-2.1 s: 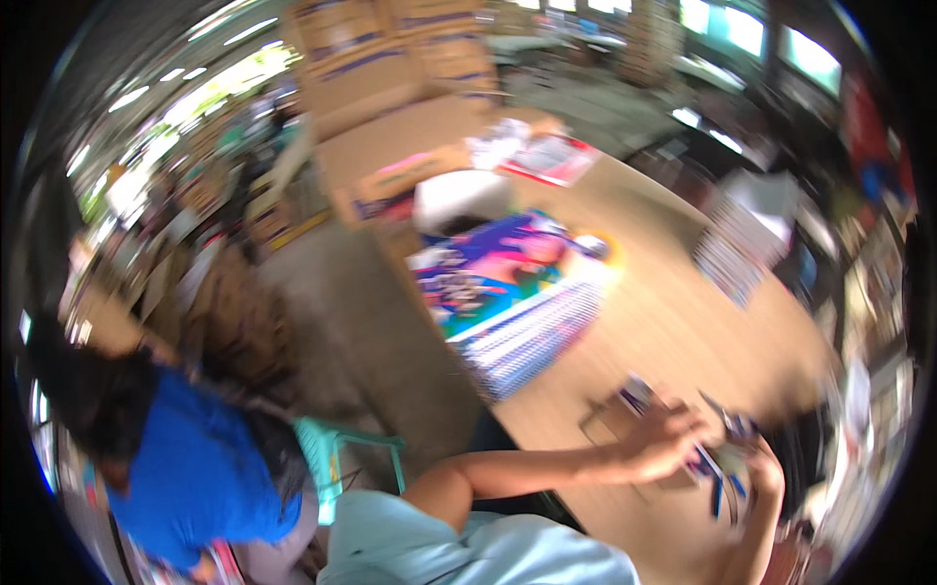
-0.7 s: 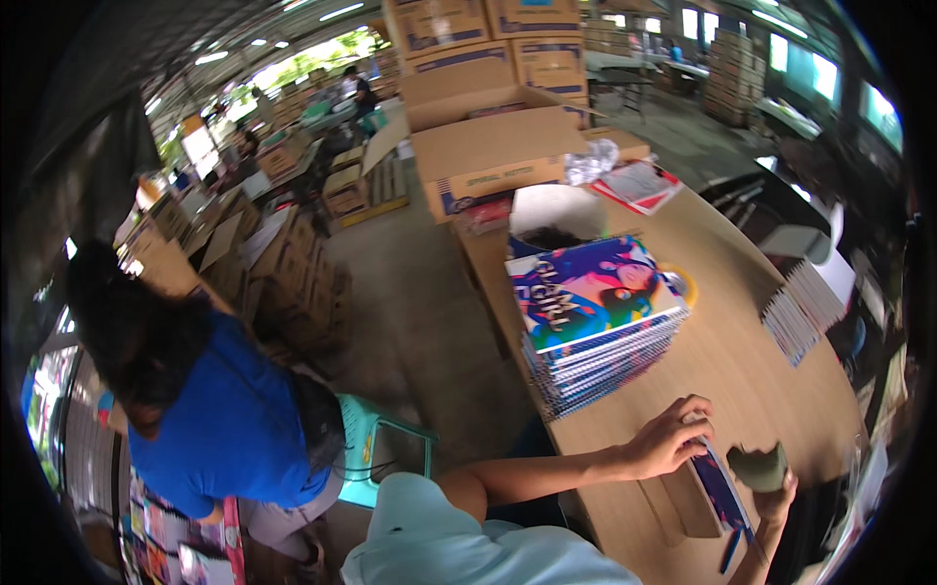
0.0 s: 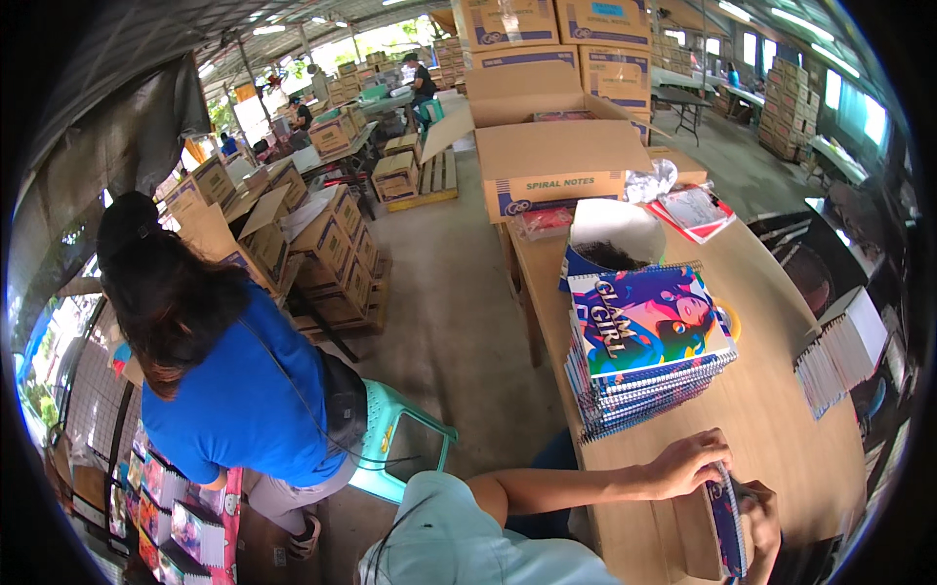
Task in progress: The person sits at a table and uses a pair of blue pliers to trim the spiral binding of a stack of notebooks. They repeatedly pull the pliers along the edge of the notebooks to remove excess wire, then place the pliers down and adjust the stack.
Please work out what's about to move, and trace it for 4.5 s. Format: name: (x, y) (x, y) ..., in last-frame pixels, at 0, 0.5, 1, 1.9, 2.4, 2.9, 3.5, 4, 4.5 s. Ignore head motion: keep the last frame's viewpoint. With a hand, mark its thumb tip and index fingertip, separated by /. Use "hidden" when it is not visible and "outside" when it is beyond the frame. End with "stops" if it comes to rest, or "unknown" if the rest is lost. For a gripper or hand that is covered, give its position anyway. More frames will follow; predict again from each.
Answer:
blue-handled pliers: outside outside outside (796, 465) (757, 475) outside stops
Glam Girl spiral notebook: (726, 524) (728, 520) (719, 521) (720, 530) (720, 527) (728, 564) (729, 319) (659, 324) (700, 334)
stack of spiral notebooks: (647, 366) (647, 366) (647, 366) (647, 366) (647, 366) (647, 366) (647, 366) (647, 366) (629, 360)
left hand: (717, 483)/(727, 469) (711, 469)/(726, 447) (703, 474)/(717, 455) (717, 473)/(729, 446) (716, 477)/(730, 438) (720, 521)/(719, 520) (642, 278)/(624, 212) (584, 262)/(607, 270) (593, 293)/(605, 306)
right hand: (766, 507)/(754, 493) (754, 490)/(740, 485) (748, 509)/(761, 491) (747, 488)/(751, 476) (734, 494)/(741, 482) (761, 580)/(783, 560) (804, 349)/(827, 332) (735, 324)/(721, 337) (670, 390)/(690, 399)

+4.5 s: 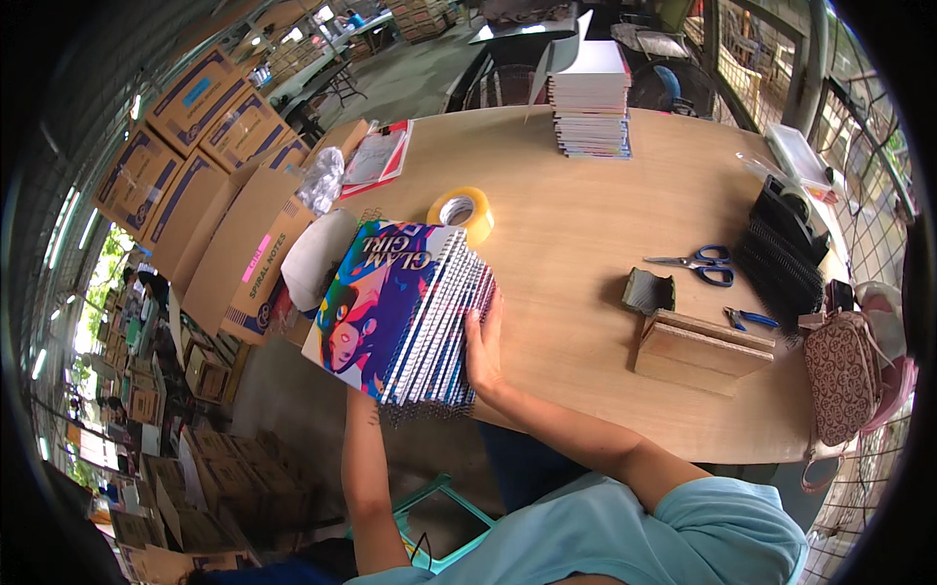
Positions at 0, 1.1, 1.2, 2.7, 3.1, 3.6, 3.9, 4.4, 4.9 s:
blue-handled pliers: (750, 319) hidden hidden (540, 382) stops
stack of spiral notebooks: (427, 325) (478, 296) stops
left hand: (355, 317)/(377, 310) (483, 386)/(452, 378) (489, 386)/(457, 378) (490, 383)/(479, 380) (482, 383)/(473, 378) stops
right hand: (469, 310)/(499, 288) (762, 343)/(768, 313) (773, 339)/(781, 311) (521, 388)/(532, 362) stops

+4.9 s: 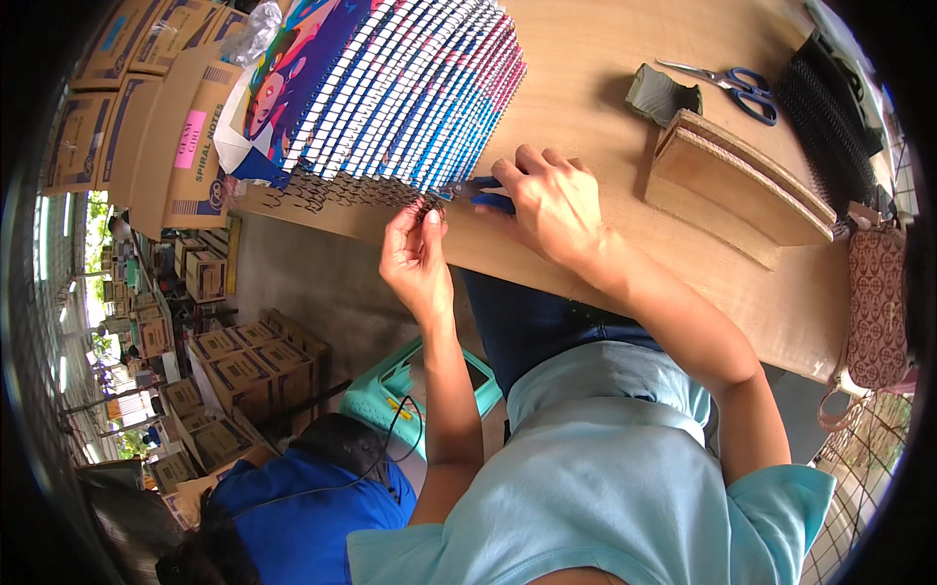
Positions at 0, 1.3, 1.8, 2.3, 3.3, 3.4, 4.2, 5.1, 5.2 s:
blue-handled pliers: (480, 192) (459, 189) (467, 182) (467, 185) (448, 181) (446, 180) (442, 172) (425, 175) (425, 171)
bunch of black wire offcuts: (423, 211) (414, 203) (414, 202) (412, 228) (385, 224) (384, 224) (374, 228) (357, 228) (357, 229)
left hand: (431, 212)/(420, 200) (413, 206)/(403, 192) (414, 200)/(405, 189) (383, 222)/(395, 207) (388, 192)/(388, 193) (389, 192)/(389, 194) (385, 198)/(381, 190) (364, 194)/(361, 185) (364, 194)/(361, 186)
right hand: (485, 211)/(506, 180) (468, 205)/(488, 173) (477, 196)/(492, 157) (479, 200)/(498, 168) (462, 197)/(480, 164) (463, 194)/(480, 162) (459, 192)/(482, 157) (439, 192)/(457, 151) (440, 190)/(453, 143)

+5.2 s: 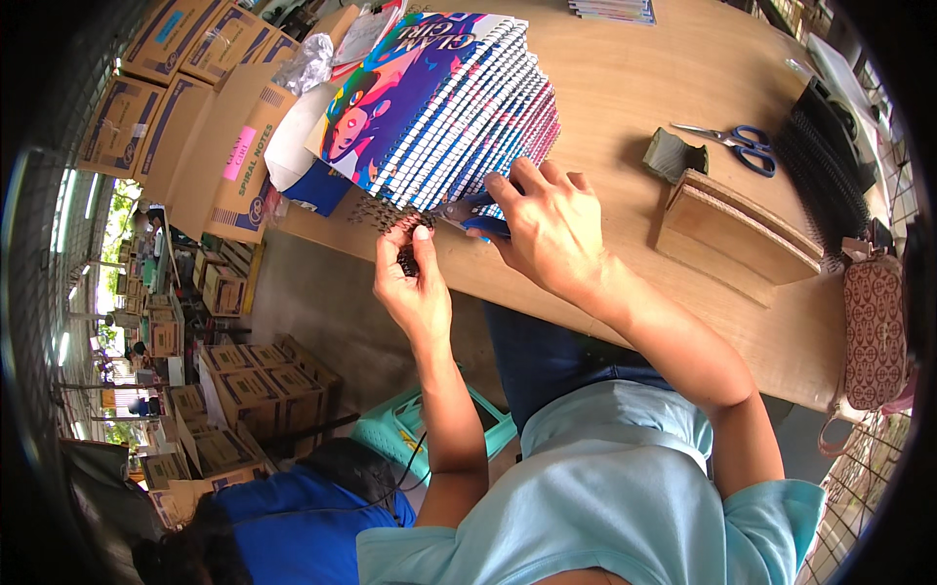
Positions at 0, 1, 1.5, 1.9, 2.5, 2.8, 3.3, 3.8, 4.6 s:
blue-handled pliers: (473, 214) (469, 219) (463, 209) (468, 209) (489, 211) (484, 203) (451, 211) (450, 206) (446, 195)
left hand: (418, 227)/(415, 221) (412, 224)/(409, 219) (406, 222)/(407, 220) (409, 228)/(415, 225) (358, 229)/(329, 209) (410, 194)/(381, 202) (390, 216)/(378, 209) (390, 216)/(379, 207) (383, 214)/(371, 203)
right hand: (484, 231)/(499, 192) (479, 240)/(498, 207) (467, 228)/(494, 184) (475, 225)/(503, 199) (492, 227)/(509, 184) (489, 222)/(504, 172) (461, 229)/(476, 187) (457, 227)/(479, 180) (452, 218)/(478, 173)

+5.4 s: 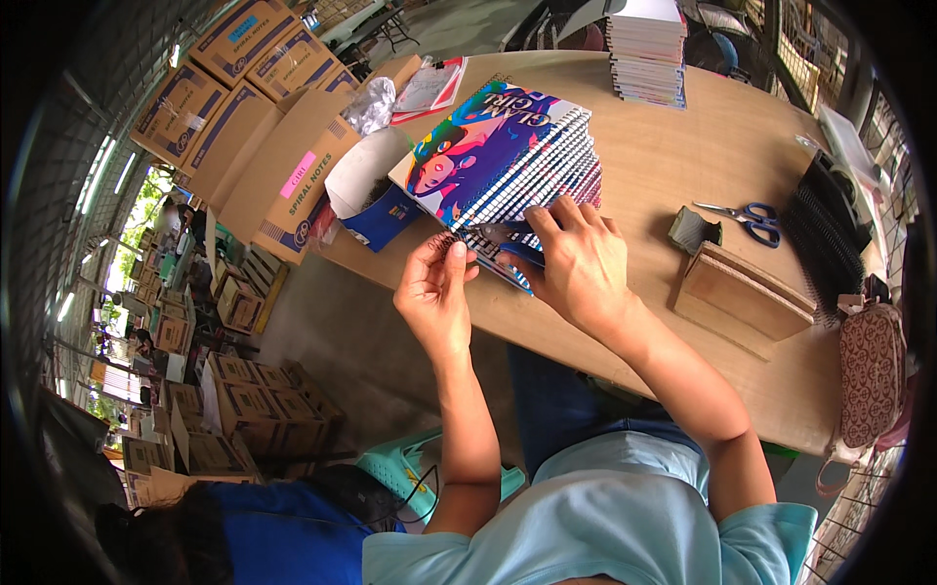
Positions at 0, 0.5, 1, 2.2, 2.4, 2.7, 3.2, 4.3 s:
blue-handled pliers: (508, 241) (501, 237) (543, 230) (517, 287) (511, 262) (524, 281) (521, 295) (512, 278)
left hand: (456, 243)/(449, 233) (440, 246)/(431, 235) (398, 232)/(395, 225) (506, 203)/(522, 149) (506, 202)/(524, 149) unknown
right hand: (512, 259)/(538, 223) (506, 257)/(530, 219) (528, 252)/(553, 215) (502, 271)/(506, 278) (503, 286)/(527, 254) (505, 268)/(511, 277) (502, 278)/(509, 283) (510, 292)/(523, 287)

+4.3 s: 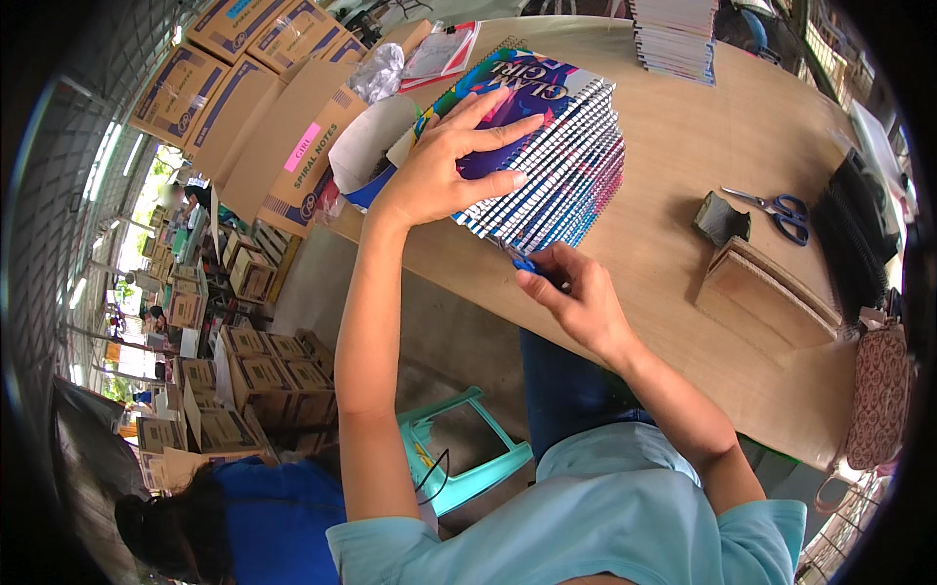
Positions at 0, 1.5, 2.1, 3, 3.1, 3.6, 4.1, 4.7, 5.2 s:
blue-handled pliers: (524, 263) (554, 294) (558, 297) (561, 279) (576, 293) (566, 303) (569, 279) (559, 284) (565, 287)
right hand: (521, 280)/(535, 273) (538, 281)/(548, 288) (552, 277)/(546, 291) (558, 286)/(570, 283) (564, 283)/(566, 289) (556, 286)/(555, 294) (564, 291)/(575, 276) (556, 295)/(566, 288) (559, 299)/(568, 291)

